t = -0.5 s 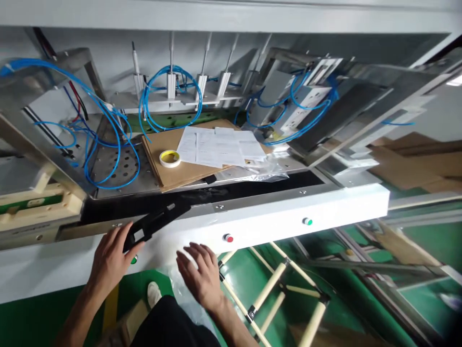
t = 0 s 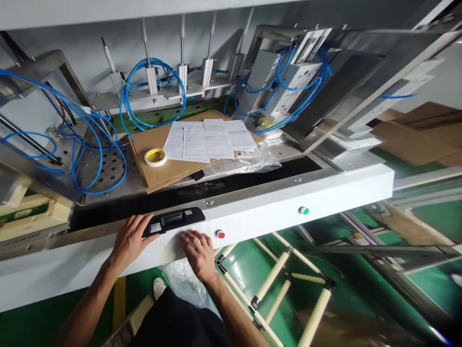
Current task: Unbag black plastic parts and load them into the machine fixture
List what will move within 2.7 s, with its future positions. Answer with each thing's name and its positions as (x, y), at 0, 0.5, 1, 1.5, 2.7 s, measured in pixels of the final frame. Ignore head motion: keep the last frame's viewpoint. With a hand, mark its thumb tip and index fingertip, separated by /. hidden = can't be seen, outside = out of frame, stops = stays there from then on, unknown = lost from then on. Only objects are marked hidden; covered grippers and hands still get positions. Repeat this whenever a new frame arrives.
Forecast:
left hand: (157, 230)/(154, 215) (158, 230)/(154, 211) (139, 244)/(138, 237) (131, 232)/(133, 234) (163, 239)/(164, 220)
right hand: (185, 245)/(178, 236) (186, 242)/(178, 234) (183, 229)/(177, 223) (179, 220)/(178, 218) (178, 235)/(165, 225)

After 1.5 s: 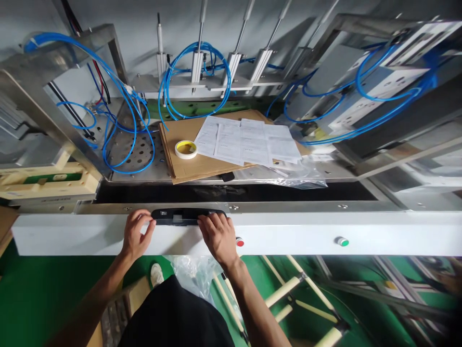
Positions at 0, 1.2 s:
black plastic part: (188, 217) (202, 225)
left hand: (152, 219)/(152, 222) (180, 233)/(183, 215)
right hand: (200, 219)/(198, 216) (197, 233)/(185, 221)

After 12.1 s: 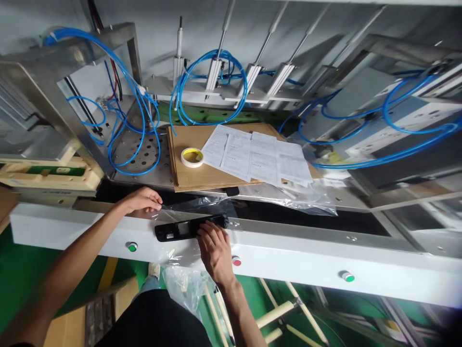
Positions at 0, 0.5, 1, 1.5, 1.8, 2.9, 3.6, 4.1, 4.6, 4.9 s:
black plastic part: (190, 228) (201, 244) (205, 252) (143, 253) (69, 184) (59, 160) (55, 171) stops
clear plastic bag: (193, 210) (168, 198) stops
left hand: (161, 206)/(162, 203) (163, 199)/(163, 200) (178, 251)/(185, 257) (114, 272)/(113, 246) (68, 252)/(42, 242) (40, 163)/(40, 156) (33, 185)/(19, 172) (134, 267)/(128, 251) (139, 267)/(131, 255) (138, 262)/(131, 247)
right hand: (200, 235)/(194, 226) (213, 250)/(209, 247) (214, 256)/(208, 256) (137, 261)/(127, 234) (77, 195)/(78, 175) (66, 166)/(69, 154) (70, 209)/(70, 192) (248, 276)/(255, 268) (340, 288)/(348, 281) (335, 278)/(347, 272)

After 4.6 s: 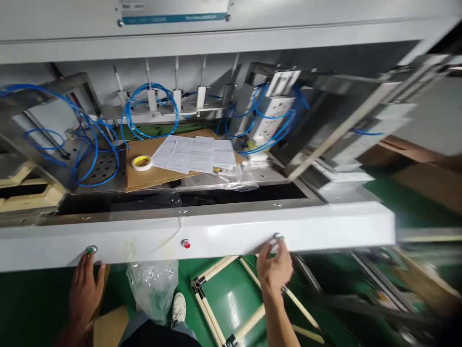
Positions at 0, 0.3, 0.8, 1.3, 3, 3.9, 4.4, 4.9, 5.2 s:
clear plastic bag: (147, 204) (147, 204) (152, 199) (157, 200) hidden hidden hidden hidden hidden
left hand: (104, 264)/(93, 249) (102, 259)/(93, 244) (134, 218)/(132, 204) (132, 202)/(135, 197) (75, 307)/(81, 308) unknown
right hand: (268, 240)/(278, 236) (267, 235)/(278, 230) (164, 228)/(168, 204) (164, 233)/(173, 203) (106, 310)/(104, 304) unknown

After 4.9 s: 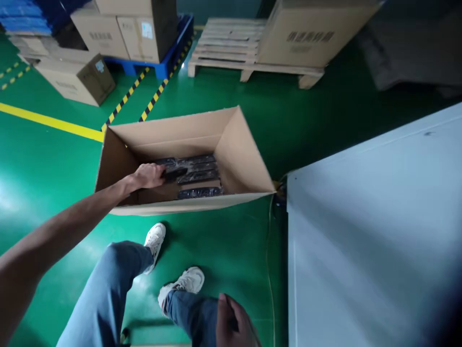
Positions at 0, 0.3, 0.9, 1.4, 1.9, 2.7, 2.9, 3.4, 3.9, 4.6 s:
black plastic part in clear bag: (165, 174) (127, 263) outside outside outside outside outside outside outside outside
left hand: (165, 179)/(164, 175) (126, 275)/(137, 249) outside outside outside outside outside outside outside outside
right hand: (223, 297)/(223, 292) (209, 306)/(206, 290) outside outside outside outside outside outside outside unknown

